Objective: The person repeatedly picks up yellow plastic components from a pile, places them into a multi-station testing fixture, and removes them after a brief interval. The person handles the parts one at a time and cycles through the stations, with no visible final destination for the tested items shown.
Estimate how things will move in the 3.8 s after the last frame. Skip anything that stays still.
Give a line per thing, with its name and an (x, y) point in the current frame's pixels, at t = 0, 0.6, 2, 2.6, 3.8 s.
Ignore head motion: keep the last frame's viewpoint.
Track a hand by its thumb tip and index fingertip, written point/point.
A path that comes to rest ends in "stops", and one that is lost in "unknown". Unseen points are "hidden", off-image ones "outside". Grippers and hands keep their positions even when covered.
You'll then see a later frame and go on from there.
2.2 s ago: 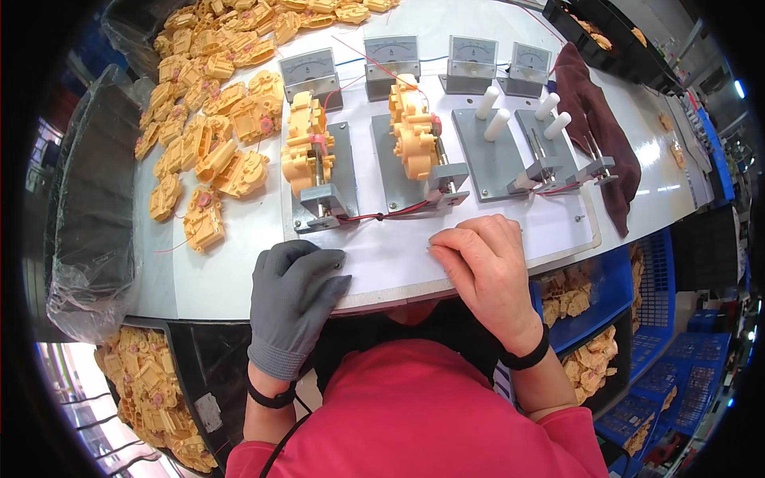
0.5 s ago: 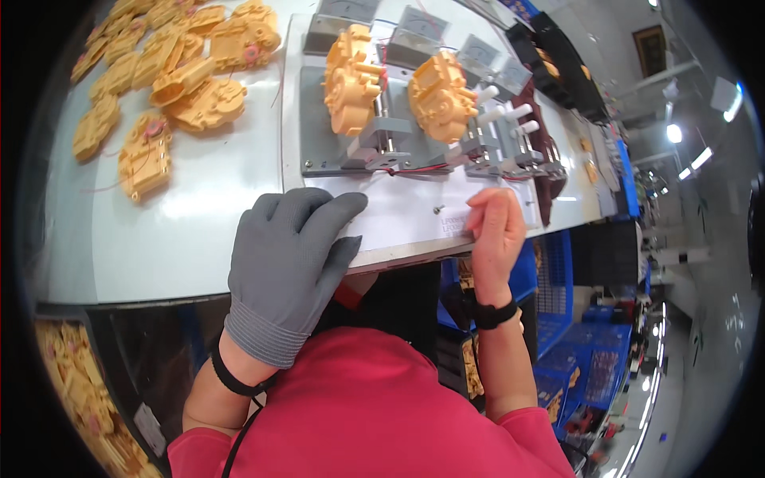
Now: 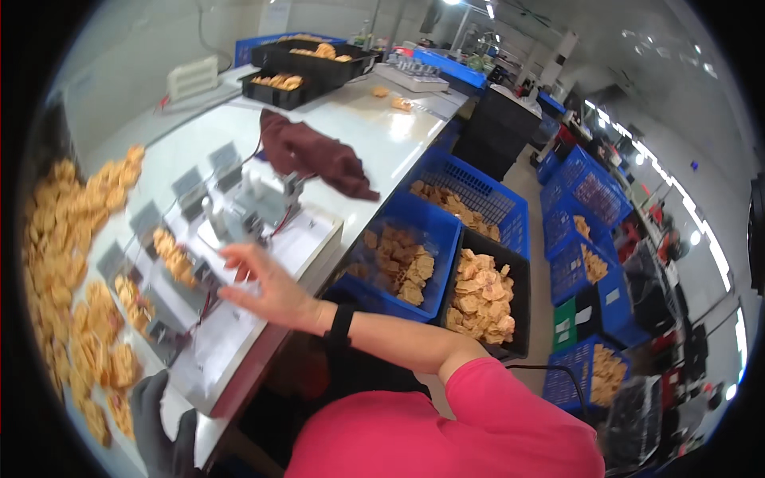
left hand: (184, 421)/(160, 379) (162, 290)/(166, 268) (361, 338)/(341, 274) (212, 419)/(186, 405) (222, 414)/(209, 407)
right hand: (226, 295)/(222, 251) (197, 313)/(194, 287) (572, 378)/(568, 382) (280, 362)/(263, 349) (219, 375)/(207, 369)

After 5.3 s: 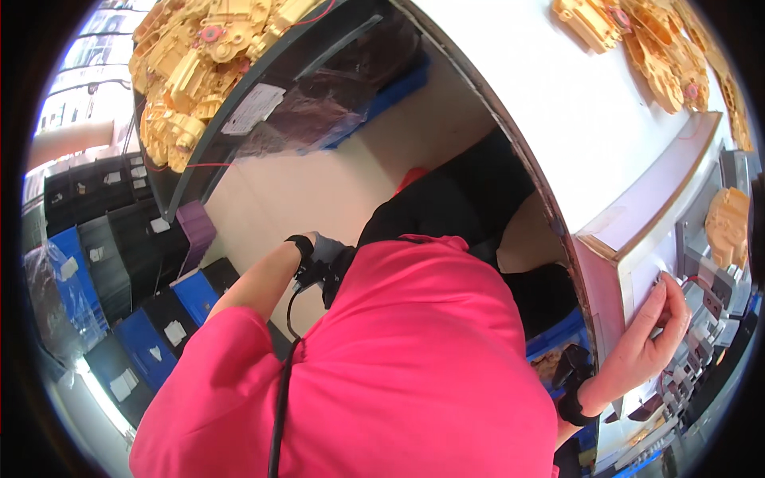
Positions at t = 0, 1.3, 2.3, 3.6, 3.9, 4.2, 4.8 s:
left hand: (345, 268)/(342, 276) (602, 153)/(604, 141) (566, 74)/(571, 86) (602, 119)/(599, 88) (602, 116)/(596, 87) (590, 98)/(590, 82) (624, 166)/(612, 136)
right hand: (661, 290)/(663, 277) (626, 278)/(641, 278) (633, 276)/(637, 292) (629, 241)/(631, 255) (631, 241)/(633, 254) (633, 245)/(633, 256) (639, 277)/(647, 285)

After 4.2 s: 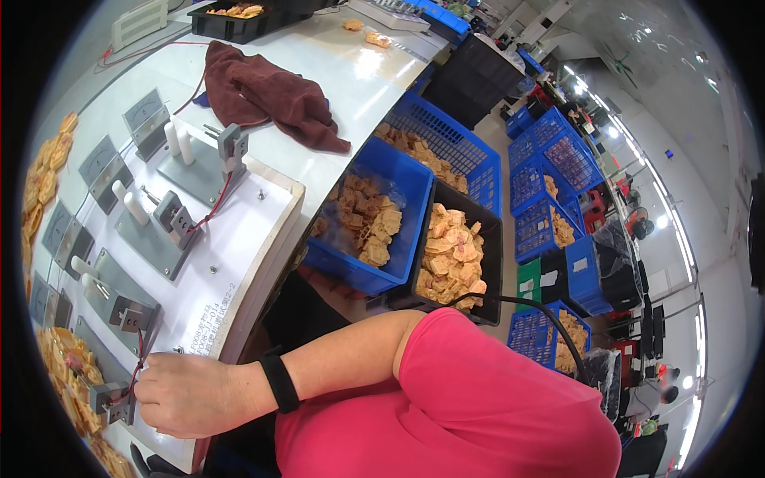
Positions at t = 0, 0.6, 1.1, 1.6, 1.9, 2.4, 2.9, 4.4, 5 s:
metal fixture plunger: (123, 400) (123, 400) (123, 400) (123, 400) (126, 397) (131, 392) (137, 387) (126, 397) (125, 401)
left hand: (152, 473)/(135, 445) (160, 473)/(145, 440) (163, 466)/(148, 439) (149, 455)/(135, 435) (72, 358)/(60, 341) (88, 349)/(54, 313) unknown
right hand: (168, 421)/(171, 412) (173, 414)/(169, 413) (171, 413)/(165, 412) (170, 419)/(149, 406) (152, 425)/(115, 402) (169, 413)/(133, 401) (149, 391)/(134, 388) (164, 416)/(118, 397) (164, 420)/(119, 400)

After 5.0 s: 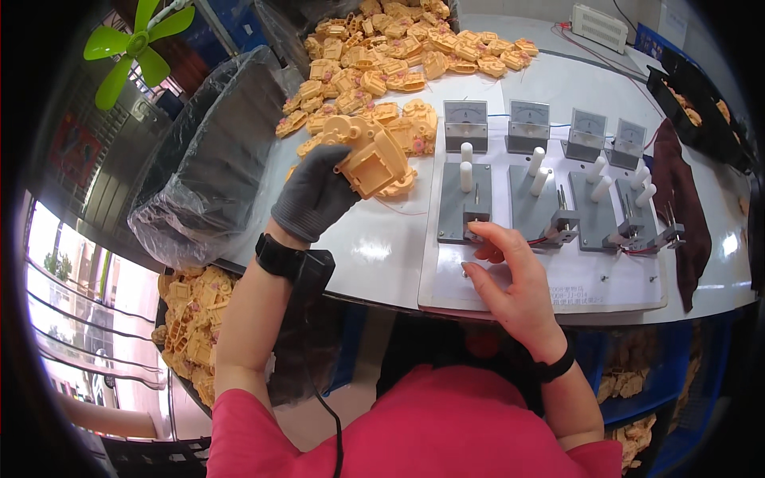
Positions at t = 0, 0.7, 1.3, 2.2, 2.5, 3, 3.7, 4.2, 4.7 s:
yellow plastic gearbox: (369, 157) (411, 127) (428, 128) (465, 174) stops
yellow plastic gearbox: (400, 182) (400, 182) (400, 182) (400, 182) (400, 182) (400, 182) (349, 178) (343, 157) (386, 133)
metal fixture plunger: (475, 232) (472, 244) (471, 247) (473, 245) (473, 234) stops
left hand: (346, 148)/(365, 124) (402, 144)/(402, 112) (413, 140)/(420, 113) (457, 189)/(501, 174) (449, 190)/(504, 161) (403, 194)/(398, 163) (370, 204)/(356, 165) (327, 149)/(338, 144) (339, 124)/(374, 124)
right hand: (470, 271)/(473, 226) (473, 273)/(484, 245) (459, 280)/(466, 240) (459, 287)/(467, 245) (465, 273)/(477, 235) (465, 274)/(470, 265) (463, 274)/(469, 270) (471, 275)/(477, 269) (559, 243)/(575, 218)

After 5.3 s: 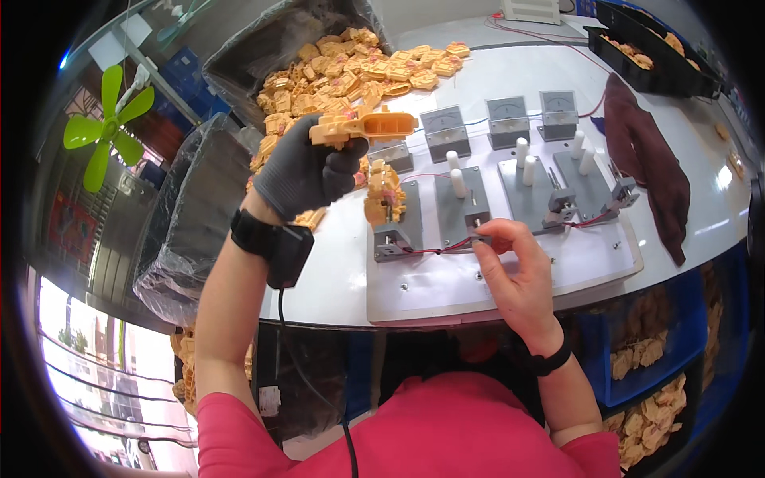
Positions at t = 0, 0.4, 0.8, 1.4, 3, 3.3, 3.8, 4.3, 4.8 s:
yellow plastic gearbox: (363, 127) (447, 146) (457, 180) stops
yellow plastic gearbox: (308, 219) (306, 215) (304, 213) (303, 211) (329, 113) (367, 128) (421, 126) (462, 101) (532, 161)
left hand: (335, 115)/(356, 133) (444, 127)/(441, 121) (470, 181)/(464, 151) (313, 219)/(293, 196) (294, 93)/(355, 84) (378, 178)/(369, 109) (416, 155)/(415, 118) (446, 114)/(461, 87) (516, 164)/(548, 148)
right hand: (477, 251)/(482, 229) (472, 255)/(480, 237) (470, 257)/(479, 235) (472, 259)/(481, 250) (559, 222)/(571, 201) (560, 220)/(570, 200) (559, 220)/(564, 199) (554, 224)/(560, 221) (550, 229)/(559, 221)

